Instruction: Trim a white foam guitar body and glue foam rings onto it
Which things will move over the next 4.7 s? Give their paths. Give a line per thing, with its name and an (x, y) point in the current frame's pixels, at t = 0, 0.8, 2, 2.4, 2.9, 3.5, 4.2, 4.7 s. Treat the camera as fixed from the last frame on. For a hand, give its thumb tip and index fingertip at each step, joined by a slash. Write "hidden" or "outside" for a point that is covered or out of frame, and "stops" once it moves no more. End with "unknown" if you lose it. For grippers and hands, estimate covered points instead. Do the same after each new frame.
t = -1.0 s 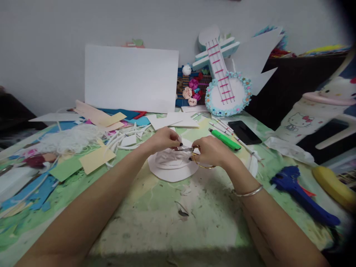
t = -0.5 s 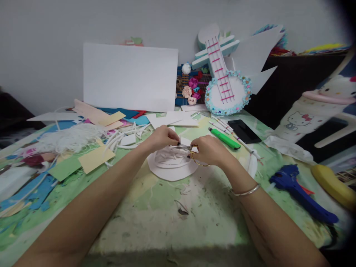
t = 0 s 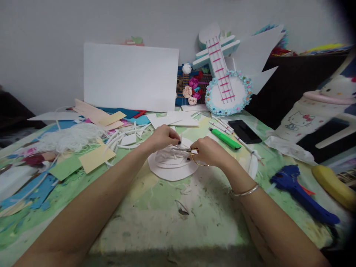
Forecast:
metal scissors with gold handles: (190, 151) (193, 147) (189, 149) (190, 149) (193, 147) (196, 143) (195, 138) (211, 125)
thin white foam scrap: hidden hidden hidden hidden hidden hidden (195, 146) (188, 192)
left hand: (178, 143)/(180, 143) (174, 141)/(175, 144) (174, 142)/(177, 143) (172, 141)/(175, 141) (167, 148)/(170, 148) (182, 144)/(181, 145) (191, 147)/(191, 144) (191, 163)/(187, 161)
right hand: (194, 155)/(194, 155) (191, 154)/(195, 148) (189, 156)/(193, 153) (192, 155)/(193, 152) (199, 151)/(194, 146) (203, 147)/(197, 142) (195, 144)/(193, 142) (211, 132)/(209, 126)

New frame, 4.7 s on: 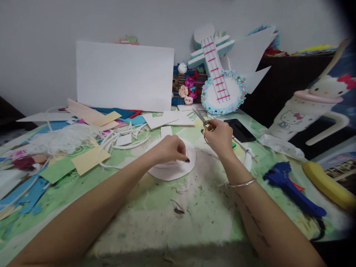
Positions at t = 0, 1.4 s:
metal scissors with gold handles: (206, 124) (204, 135)
left hand: (187, 162)/(182, 161) (181, 156)/(181, 159)
right hand: (206, 131)/(204, 125) (211, 140)/(205, 139)

